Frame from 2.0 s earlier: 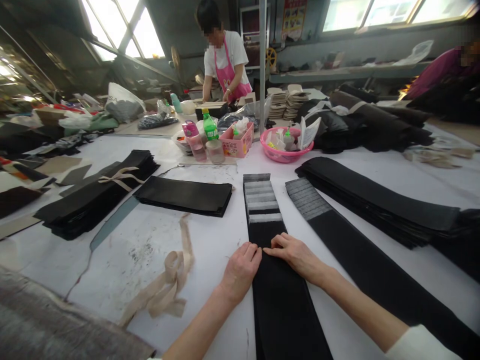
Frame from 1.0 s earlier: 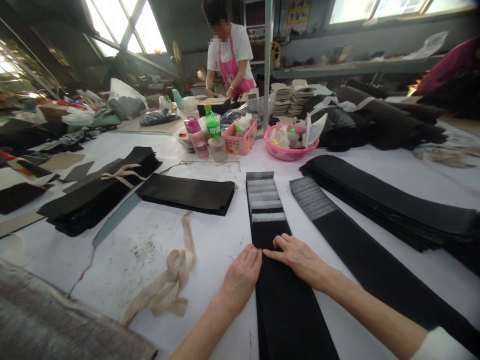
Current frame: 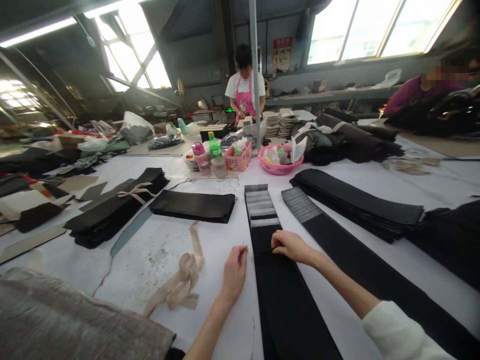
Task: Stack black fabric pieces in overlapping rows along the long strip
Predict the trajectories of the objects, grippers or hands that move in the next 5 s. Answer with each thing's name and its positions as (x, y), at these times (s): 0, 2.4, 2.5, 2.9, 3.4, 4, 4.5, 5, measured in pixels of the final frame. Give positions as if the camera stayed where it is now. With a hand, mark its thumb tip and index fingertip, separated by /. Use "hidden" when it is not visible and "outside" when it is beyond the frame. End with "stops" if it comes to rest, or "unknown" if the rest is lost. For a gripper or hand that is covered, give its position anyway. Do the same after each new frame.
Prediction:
joined black fabric strip: (287, 305) (371, 198) (371, 198) (352, 189) (336, 136) (358, 193) (356, 196) (356, 196)
left hand: (247, 254)/(252, 251) (265, 271)/(267, 270) stops
right hand: (275, 250)/(275, 249) (413, 211)/(428, 208) (414, 211)/(429, 209) (403, 194)/(416, 189) (369, 119)/(354, 124) (404, 199)/(405, 198) (408, 207)/(411, 202) (403, 209)/(427, 205)

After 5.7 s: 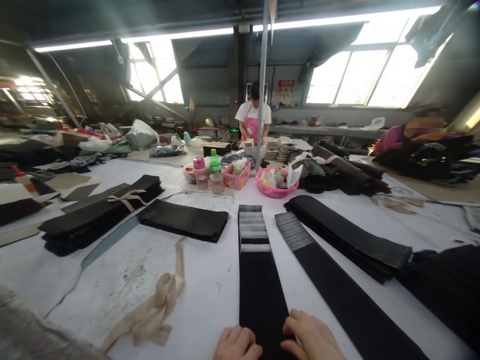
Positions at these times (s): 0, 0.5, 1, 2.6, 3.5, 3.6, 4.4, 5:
black fabric strip with glued end: (263, 300) (264, 304) (265, 317) (264, 328) (268, 338) (269, 339) (265, 349) (265, 349)
black fabric strip with glued end: (349, 297) (349, 297) (349, 297) (342, 301) (351, 319) (351, 327) outside (265, 358)
right hand: (289, 340)/(285, 334) (262, 255)/(262, 247) (266, 274)/(267, 263) (310, 253)/(304, 246) (315, 263)/(318, 263) (314, 267)/(318, 267) (324, 307)/(332, 304) (272, 303)/(273, 305)

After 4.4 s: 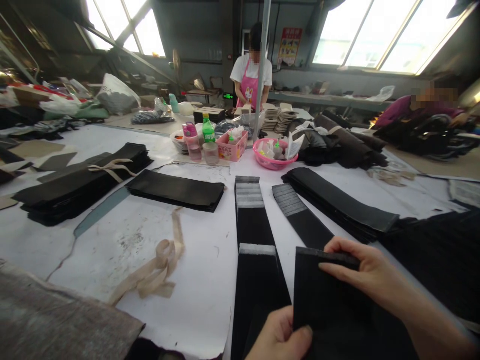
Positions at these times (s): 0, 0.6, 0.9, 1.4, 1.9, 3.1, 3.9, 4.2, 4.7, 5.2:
black fabric strip with glued end: (341, 315) (267, 308) (265, 303) (267, 296) (265, 292) (263, 288) (263, 286) (264, 286) (265, 290) (265, 294)
right hand: (324, 266)/(330, 264) (270, 263)/(270, 264) (266, 260)/(268, 262) (277, 257)/(281, 266) (276, 254)/(280, 265) (276, 253)/(281, 265) (276, 252)/(281, 265) stops

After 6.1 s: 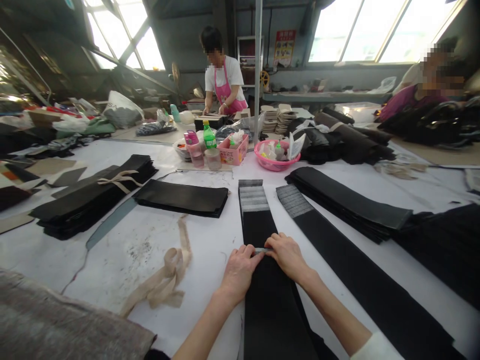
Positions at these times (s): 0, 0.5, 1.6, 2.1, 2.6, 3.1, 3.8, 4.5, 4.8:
black fabric strip with glued end: (271, 303) (273, 304) (269, 304) (269, 305) (269, 307) stops
left hand: (258, 260)/(263, 255) (255, 250)/(256, 251) (260, 255)/(262, 254) (260, 260)/(265, 253) (262, 261)/(269, 253) (262, 262)/(268, 254) (262, 264)/(272, 254) (261, 262)/(265, 255) (258, 259)/(260, 257)
right hand: (267, 251)/(266, 248) (267, 252)/(268, 249) (273, 256)/(266, 256) (274, 257)/(268, 258) (275, 258)/(270, 258) (281, 258)/(274, 259) (289, 263)/(280, 262) (274, 261)/(267, 257) (275, 261)/(262, 254)

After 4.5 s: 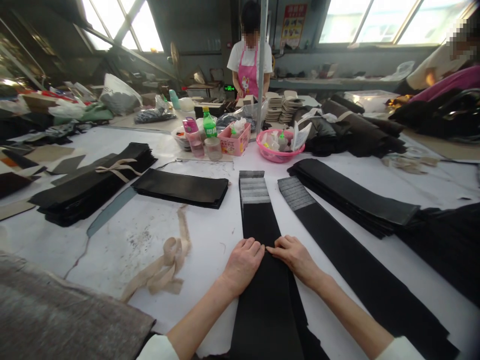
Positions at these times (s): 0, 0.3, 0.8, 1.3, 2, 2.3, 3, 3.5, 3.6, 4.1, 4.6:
black fabric strip with glued end: (267, 303) (266, 300) (266, 295) (266, 293) (266, 292) (266, 291) (267, 293) (267, 294) (267, 294) (267, 299) (265, 303)
black fabric strip with glued end: (265, 307) (265, 303) (264, 298) (264, 297) (265, 295) (265, 294) (266, 296) (265, 297) (266, 297) (265, 302) (264, 307)
left hand: (261, 254)/(265, 248) (257, 251)/(260, 249) (255, 250)/(258, 249) (252, 250)/(257, 245) (252, 250)/(256, 244) (252, 251)/(256, 247) (253, 254)/(259, 246) (254, 255)/(258, 245) (255, 255)/(257, 246) (252, 256)/(251, 253) (251, 257)/(247, 259)
right hand: (274, 254)/(267, 249) (275, 254)/(262, 246) (274, 250)/(259, 245) (274, 250)/(260, 245) (274, 249)/(259, 244) (273, 248)/(259, 245) (274, 250)/(260, 245) (284, 256)/(273, 250) (287, 257)/(276, 250) (298, 261)/(289, 256) (273, 255)/(273, 251)

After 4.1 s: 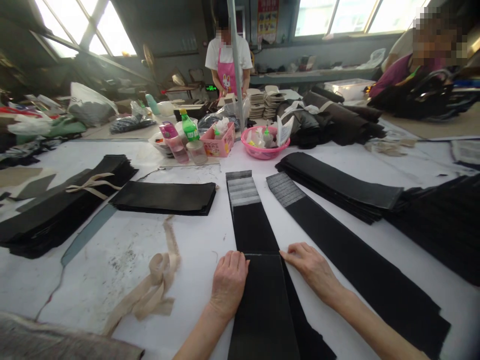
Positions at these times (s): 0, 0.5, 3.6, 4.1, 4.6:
black fabric strip with glued end: (263, 305) (261, 313) hidden (335, 175) (340, 177)
black fabric strip with glued end: (262, 309) (259, 318) hidden (338, 173) (343, 176)
right hand: (292, 260)/(283, 256) (266, 257)/(266, 253) unknown

